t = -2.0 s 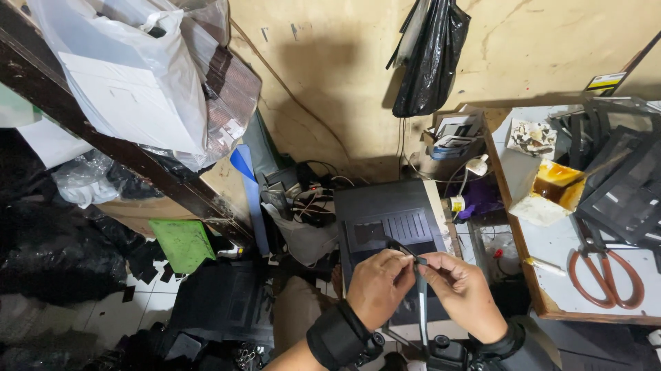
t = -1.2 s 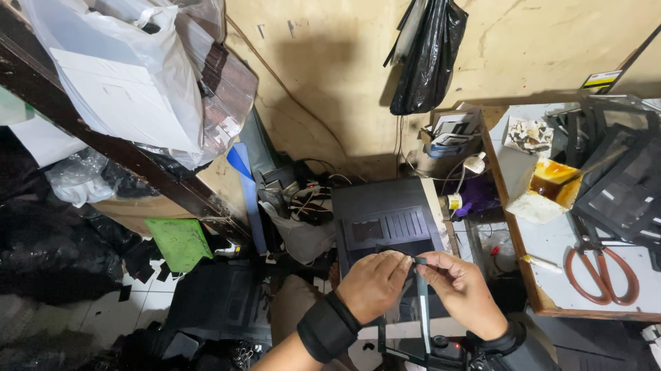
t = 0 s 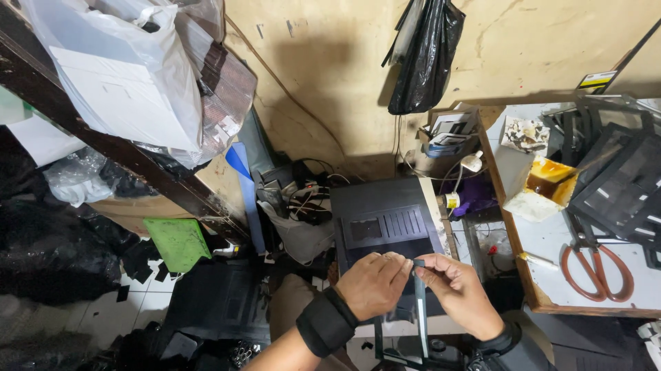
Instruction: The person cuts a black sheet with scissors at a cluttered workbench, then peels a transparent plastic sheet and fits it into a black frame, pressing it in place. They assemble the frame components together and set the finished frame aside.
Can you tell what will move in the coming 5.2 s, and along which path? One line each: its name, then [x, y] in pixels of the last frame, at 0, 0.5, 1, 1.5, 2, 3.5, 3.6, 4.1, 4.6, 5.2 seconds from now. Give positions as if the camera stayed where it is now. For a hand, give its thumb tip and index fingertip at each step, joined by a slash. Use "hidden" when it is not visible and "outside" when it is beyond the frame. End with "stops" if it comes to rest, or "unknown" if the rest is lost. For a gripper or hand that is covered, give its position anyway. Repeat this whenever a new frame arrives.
clear plastic window with black frame: [402, 313] [400, 311] [416, 274] [424, 263] [425, 262] [370, 236] [370, 236] [370, 241] [370, 240] [371, 232]
long white tape backing strip: [421, 316] [421, 314] [437, 289] [446, 280] [444, 279] hidden hidden hidden hidden hidden
short white tape backing strip: hidden hidden [387, 307] [387, 311] [390, 303] hidden hidden [427, 309] hidden hidden
left hand: [407, 274]/[410, 262] [401, 264]/[398, 262] [348, 301]/[361, 287] [375, 314]/[381, 311] [378, 299]/[378, 299] [382, 286]/[386, 289] [381, 285]/[385, 288] [357, 267]/[359, 270] [356, 269]/[364, 262] [383, 279]/[383, 277]
right hand: [418, 273]/[411, 267] [417, 272]/[411, 267] [459, 254]/[451, 245] [475, 234]/[472, 227] [470, 233]/[467, 227] [389, 288]/[389, 285] [391, 286]/[388, 283] [435, 296]/[432, 307] [396, 278]/[404, 273] [395, 281]/[392, 271]

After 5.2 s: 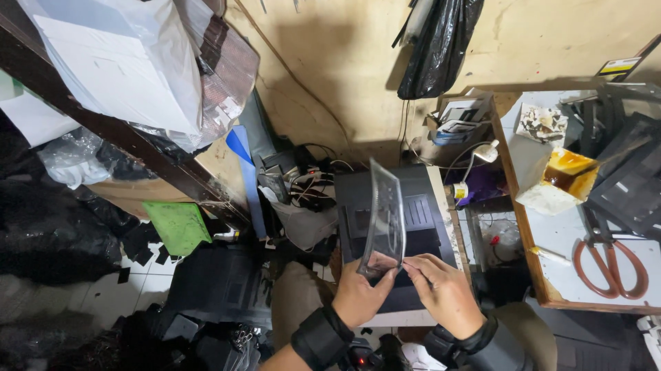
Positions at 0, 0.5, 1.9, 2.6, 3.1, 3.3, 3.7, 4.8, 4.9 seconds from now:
clear plastic window with black frame: [384, 222] [380, 229] [396, 225] [405, 224] [408, 229] [410, 229] [413, 231] [318, 220] [326, 212]
long white tape backing strip: hidden hidden [412, 245] [418, 281] [417, 282] [417, 283] [417, 284] [406, 295] [386, 317]
left hand: [396, 270]/[395, 267] [396, 273]/[398, 270] [395, 276]/[397, 271] [394, 280]/[402, 280] [398, 282]/[405, 277] [397, 282]/[406, 281] [398, 283]/[403, 281] [325, 247]/[324, 246] [329, 248]/[327, 248]
right hand: [408, 273]/[405, 262] [411, 274]/[404, 266] [412, 273]/[408, 277] [410, 271]/[408, 276] [413, 272]/[409, 277] [412, 271]/[409, 277] [413, 273]/[409, 279] [427, 334]/[436, 342] [421, 337]/[432, 344]

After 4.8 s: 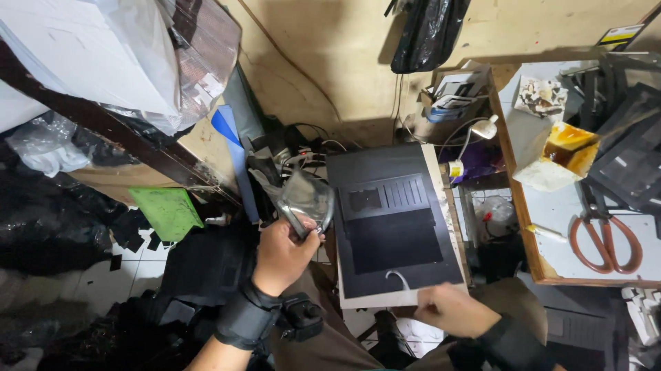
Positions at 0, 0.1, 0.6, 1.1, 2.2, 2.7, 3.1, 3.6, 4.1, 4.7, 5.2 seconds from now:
clear plastic window with black frame: [306, 204] [314, 195] [404, 229] [439, 246] [403, 273] [407, 269] [409, 266] [404, 265] [393, 267] stops
long white tape backing strip: [399, 276] [379, 299] [378, 312] stops
left hand: [314, 231]/[313, 231] [318, 232]/[316, 232] [414, 253]/[412, 243] [367, 268]/[365, 268] [353, 268]/[347, 277] [356, 261]/[349, 273] [355, 261]/[350, 272] [355, 261]/[350, 271] [350, 263]/[344, 273] stops
right hand: [420, 314]/[429, 321] [414, 318]/[425, 324] [423, 259]/[414, 211] [448, 256]/[454, 241] [458, 272]/[457, 265] [461, 262]/[461, 265] [458, 260]/[459, 262] [450, 256]/[453, 260] [442, 257]/[445, 247] [443, 252]/[438, 242] [441, 258]/[437, 249]

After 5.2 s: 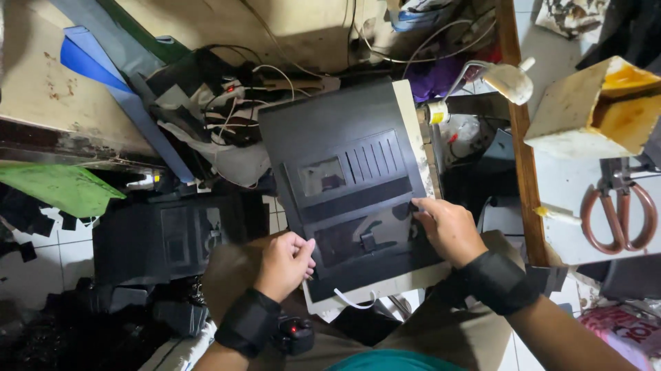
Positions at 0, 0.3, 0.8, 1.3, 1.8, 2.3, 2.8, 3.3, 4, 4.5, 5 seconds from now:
left hand: [314, 241]/[311, 253] [313, 242]/[311, 248] [319, 238]/[315, 243] [316, 238]/[309, 251] [316, 234]/[309, 247] [318, 239]/[313, 244] [317, 238]/[313, 245] [318, 234]/[303, 240] [321, 251]/[306, 227] [327, 266]/[305, 226] [314, 270]/[301, 227]
right hand: [418, 214]/[413, 203] [418, 214]/[414, 208] [425, 205]/[421, 196] [421, 206]/[418, 196] [424, 208]/[421, 196] [422, 214]/[416, 200] [420, 210]/[414, 198] [422, 207]/[419, 192] [421, 216]/[408, 203] [416, 231]/[409, 202] [415, 237]/[407, 206]

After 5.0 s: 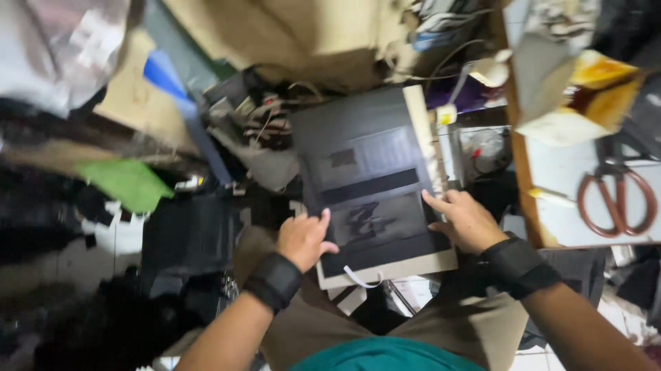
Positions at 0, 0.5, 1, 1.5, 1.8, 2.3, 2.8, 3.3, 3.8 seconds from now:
left hand: [335, 251]/[326, 212] [329, 237]/[324, 209] [338, 240]/[333, 210] [356, 239]/[354, 201] [342, 244]/[342, 201] [370, 254]/[379, 240] [356, 259]/[365, 241] [335, 234]/[336, 213] [343, 248]/[335, 212]
right hand: [432, 227]/[424, 198] [436, 209]/[432, 186] [422, 208]/[418, 189] [407, 211]/[401, 192] [433, 215]/[424, 186] [400, 254]/[387, 241] [418, 264]/[406, 235] [444, 216]/[426, 188] [443, 221]/[428, 202]

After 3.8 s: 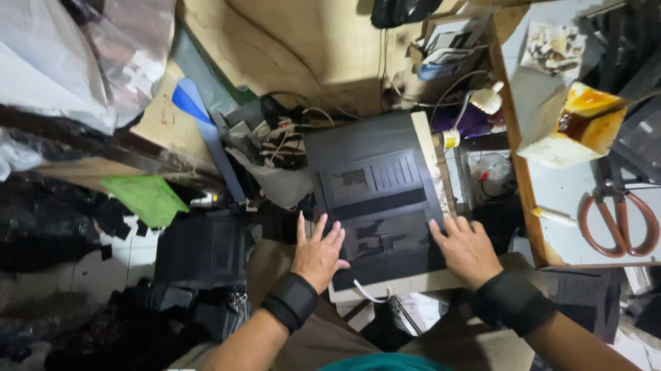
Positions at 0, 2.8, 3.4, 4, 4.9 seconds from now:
black folder panel with card slots: [375, 200] [94, 297] [168, 266] hidden hidden
left hand: [348, 267]/[342, 231] outside [199, 261]/[202, 269] [286, 238]/[288, 239] [335, 261]/[329, 260]
right hand: [446, 245]/[431, 226] [448, 177]/[442, 152] [403, 208]/[393, 183] [455, 278]/[456, 253] [509, 275]/[517, 275]

